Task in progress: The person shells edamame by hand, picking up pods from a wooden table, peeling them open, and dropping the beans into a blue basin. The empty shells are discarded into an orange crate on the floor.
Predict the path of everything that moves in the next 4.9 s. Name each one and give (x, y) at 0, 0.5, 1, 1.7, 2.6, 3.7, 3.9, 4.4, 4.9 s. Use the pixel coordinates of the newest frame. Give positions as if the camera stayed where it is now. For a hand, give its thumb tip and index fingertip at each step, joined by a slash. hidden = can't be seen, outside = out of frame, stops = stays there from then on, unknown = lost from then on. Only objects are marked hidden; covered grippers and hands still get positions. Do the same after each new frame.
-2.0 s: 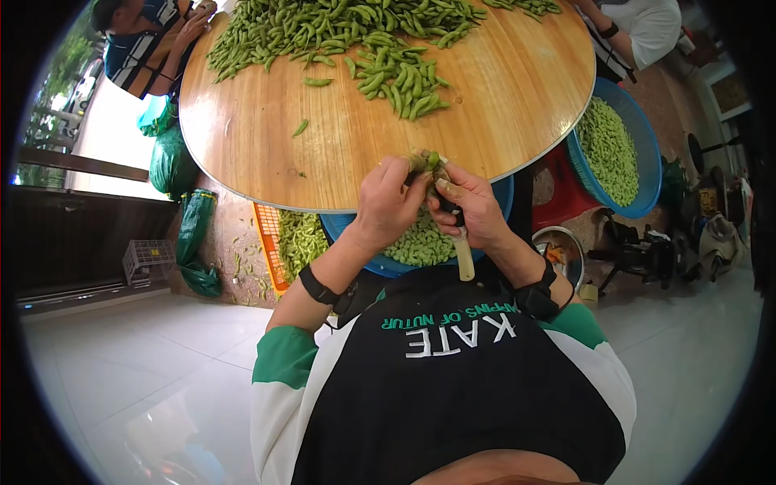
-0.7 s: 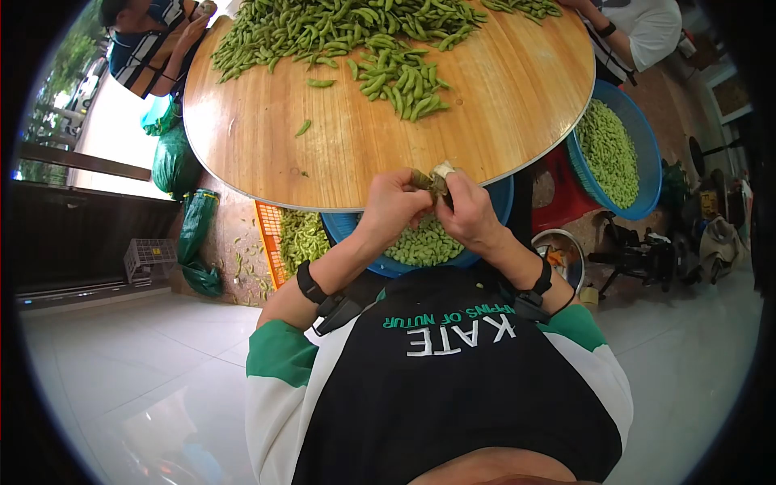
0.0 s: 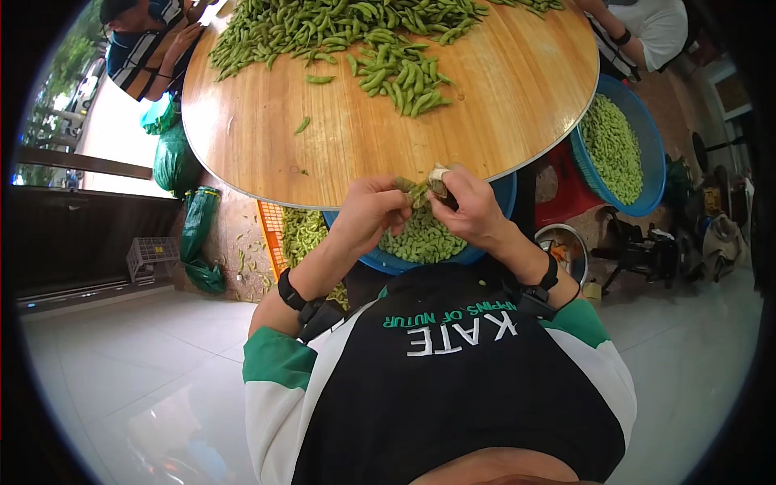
small knife with cream handle: (446, 199) (450, 211) (453, 209) (485, 230) (457, 208) (453, 223) (457, 223) (463, 231) (468, 226)
green edamame pod: (420, 192) (422, 201) (427, 210) hidden hidden hidden hidden hidden hidden
green edamame pod: hidden hidden hidden hidden (419, 131) (422, 145) (423, 148) (421, 160) (432, 163)
left hand: (407, 197)/(411, 196) (412, 206)/(409, 208) (429, 218)/(428, 209) (307, 240)/(311, 233) (409, 135)/(411, 138) (405, 147)/(413, 139) (401, 147)/(415, 145) (413, 170)/(407, 160) (419, 169)/(427, 180)
right hand: (434, 198)/(439, 184) (438, 210)/(441, 194) (438, 208)/(437, 188) (454, 205)/(444, 194) (441, 153)/(424, 134) (434, 167)/(418, 152) (438, 167)/(421, 150) (441, 175)/(423, 160) (444, 181)/(431, 169)

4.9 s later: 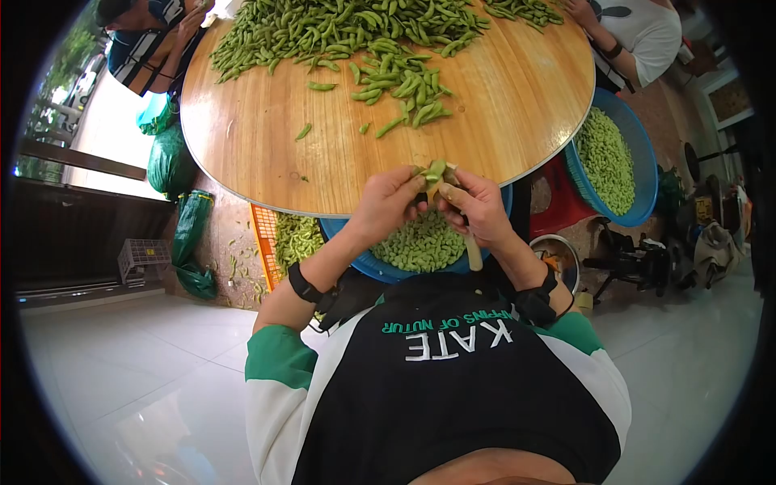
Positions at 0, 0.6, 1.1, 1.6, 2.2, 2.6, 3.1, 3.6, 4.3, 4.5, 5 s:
small knife with cream handle: (468, 235) (459, 206) (470, 216) (467, 228) (462, 225) (462, 228) (474, 238) (472, 242) (449, 204) (452, 206) (463, 218)
green edamame pod: (434, 173) (436, 199) (391, 226) (317, 154) stops
green edamame pod: (390, 125) (390, 125) (390, 125) (394, 122) (427, 153) (428, 159) (430, 171) (436, 168) (428, 196) (432, 204) (443, 219)
left hand: (421, 178)/(429, 189) (427, 212)/(425, 212) (376, 223)/(389, 214) (380, 132)/(381, 118) (413, 161)/(419, 165) (409, 156)/(419, 158) (427, 181)/(423, 175) (425, 180)/(417, 186) (426, 205)/(420, 207) (431, 213)/(425, 212) (426, 233)/(430, 225)
right hand: (445, 191)/(433, 179) (449, 200)/(446, 173) (453, 225)/(452, 214) (445, 198)/(430, 175) (446, 178)/(421, 155) (441, 186)/(422, 163) (450, 186)/(438, 182) (452, 192)/(437, 186) (436, 203)/(441, 181) (443, 205)/(442, 187) (456, 219)/(457, 207)

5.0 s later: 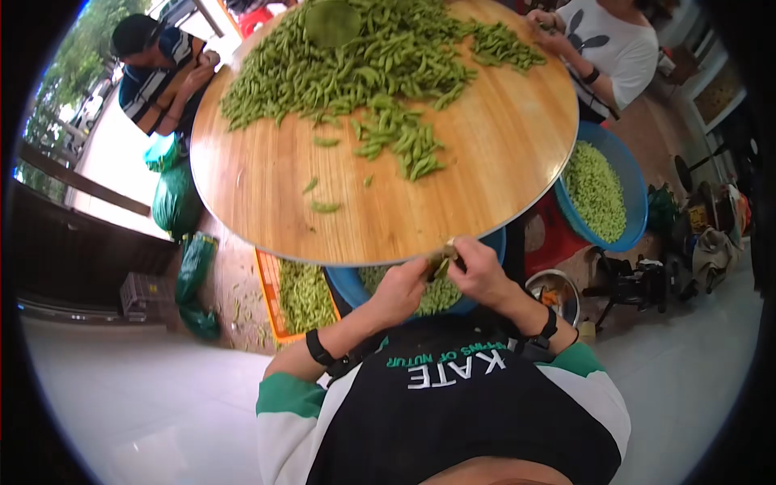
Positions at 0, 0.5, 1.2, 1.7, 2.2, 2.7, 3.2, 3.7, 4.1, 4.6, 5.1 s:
small knife with cream handle: (458, 262) (459, 267) (460, 263) (462, 263) (464, 256) (468, 257) (460, 270) (462, 284) (468, 267) (474, 250) (460, 278)
green edamame pod: (440, 264) (391, 211) (350, 208) (325, 207) (325, 207) (325, 207) hidden hidden hidden hidden hidden
tiny edamame pod: (367, 181) (367, 181) (368, 178) (433, 231) (438, 248) (447, 251) hidden hidden hidden hidden hidden
plump edamame pod: (326, 142) (326, 142) (326, 142) (326, 142) (326, 142) (326, 142) (326, 142) (327, 141) (298, 217) hidden hidden
green edamame pod: hidden hidden hidden hidden hidden hidden hidden hidden hidden (356, 130) (426, 209)
left hand: (425, 277)/(429, 270) (387, 219)/(388, 212) (365, 181)/(367, 177) (425, 233)/(429, 227) (433, 252)/(434, 243) (435, 252)/(438, 246) (290, 199)/(288, 192) (316, 144)/(321, 135) (300, 212)/(288, 211) (356, 153)/(357, 145) (415, 226)/(417, 218)
right hand: (452, 263)/(452, 252) (447, 273)/(446, 262) (441, 268)/(440, 258) (439, 238)/(440, 226) (444, 256)/(447, 244) (448, 257)/(454, 245) (445, 281)/(445, 267) (443, 266)/(427, 249) (453, 238)/(441, 219) (463, 212)/(454, 193) (446, 228)/(423, 213)

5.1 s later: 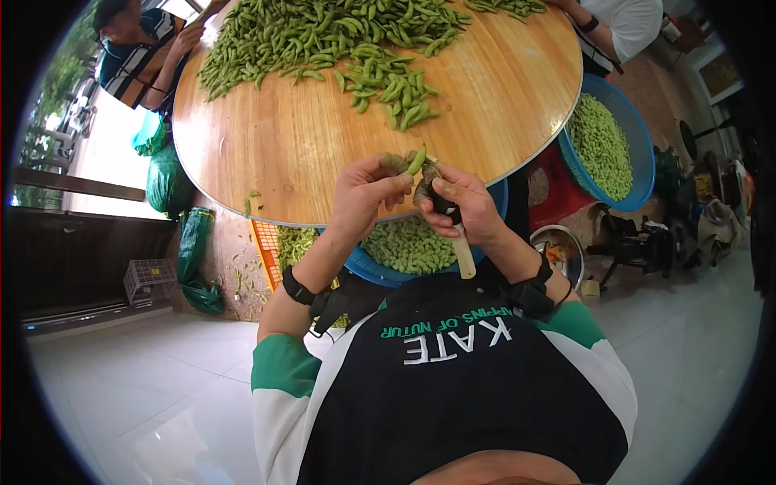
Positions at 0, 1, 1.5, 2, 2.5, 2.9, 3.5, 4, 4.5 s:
small knife with cream handle: (458, 236) (467, 245) (470, 250) (453, 203) (455, 209) (449, 225) (459, 219) (453, 232) (459, 242)
green edamame pod: (417, 160) (424, 174) (427, 175) (433, 192) (427, 221) (426, 228) (422, 218) (380, 233) (429, 211)
left hand: (406, 179)/(407, 170) (421, 181)/(417, 169) (411, 180)/(416, 188) (420, 205)/(417, 207) (428, 234)/(431, 231) (430, 243)/(434, 230) (408, 225)/(414, 219) (360, 236)/(367, 227) (417, 225)/(412, 213)
right hand: (441, 180)/(414, 164) (449, 182)/(425, 173) (452, 192)/(428, 183) (435, 201)/(441, 172) (436, 216)/(440, 204) (435, 223)/(438, 210) (434, 207)/(437, 193) (424, 231)/(420, 212) (434, 216)/(433, 214)

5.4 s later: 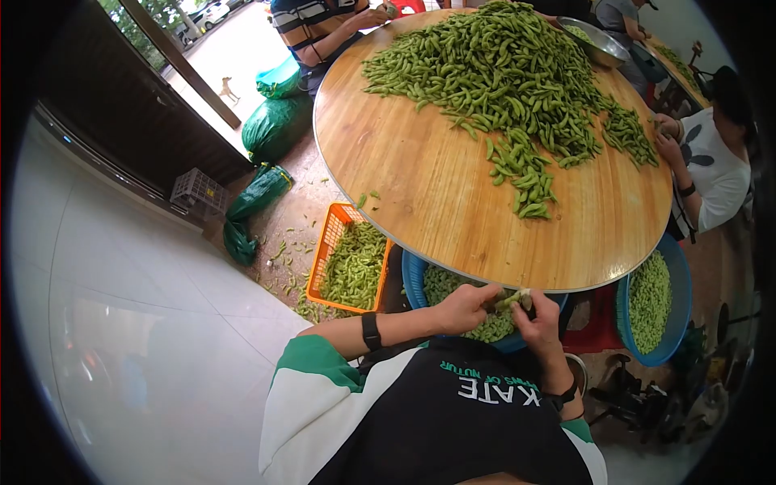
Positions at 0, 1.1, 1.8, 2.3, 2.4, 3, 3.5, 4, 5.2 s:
small knife with cream handle: (530, 310) (535, 313) (527, 311) (531, 298) (532, 298) (534, 297) (540, 313) (547, 298) (533, 318)
green edamame pod: hidden (507, 198) (526, 251) (525, 260) (524, 263) (516, 287) (486, 276) hidden hidden
green edamame pod: hidden hidden hidden hidden hidden hidden hidden (521, 200) (525, 256)
left hand: (486, 312)/(501, 300) (503, 205)/(496, 198) (516, 255)/(512, 249) (515, 272)/(513, 260) (515, 274)/(515, 264) (513, 288)/(514, 289) (474, 275)/(483, 268) (521, 206)/(517, 199) (518, 265)/(516, 259)
right hand: (512, 307)/(520, 303) (542, 273)/(536, 256) (531, 267)/(524, 250) (525, 267)/(526, 260) (525, 269)/(527, 262) (524, 295)/(524, 285) (536, 287)/(536, 274) (556, 263)/(551, 249) (535, 274)/(521, 261)

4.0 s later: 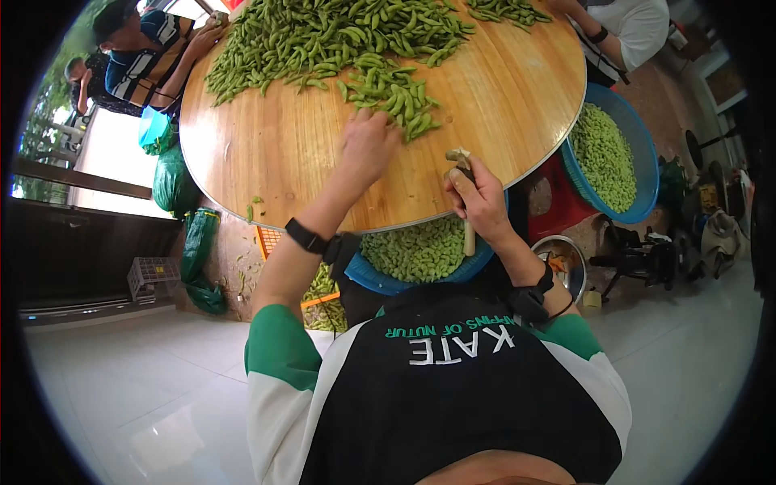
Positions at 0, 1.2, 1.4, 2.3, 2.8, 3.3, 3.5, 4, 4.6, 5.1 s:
small knife with cream handle: (468, 216) (455, 249) (457, 250) (458, 262) (455, 258) (445, 245) (442, 243) (462, 260) (455, 272) (453, 263)
green edamame pod: (393, 125) (413, 186) (413, 182) (415, 190) (416, 199) (426, 242) (424, 241) (421, 236) (414, 218) (415, 221)
left hand: (395, 131)/(388, 126) (409, 200)/(404, 194) (409, 198)/(405, 192) (410, 200)/(404, 190) (400, 200)/(411, 210) (423, 252)/(423, 252) (424, 247)/(418, 244) (415, 244)/(420, 237) (408, 227)/(411, 218) (404, 222)/(408, 219)
right hand: (457, 173)/(447, 160) (432, 201)/(411, 193) (437, 202)/(413, 193) (441, 197)/(417, 197) (433, 216)/(416, 210) (438, 242)/(437, 227) (433, 243)/(437, 232) (432, 238)/(430, 232) (431, 234)/(413, 224) (425, 239)/(412, 218)

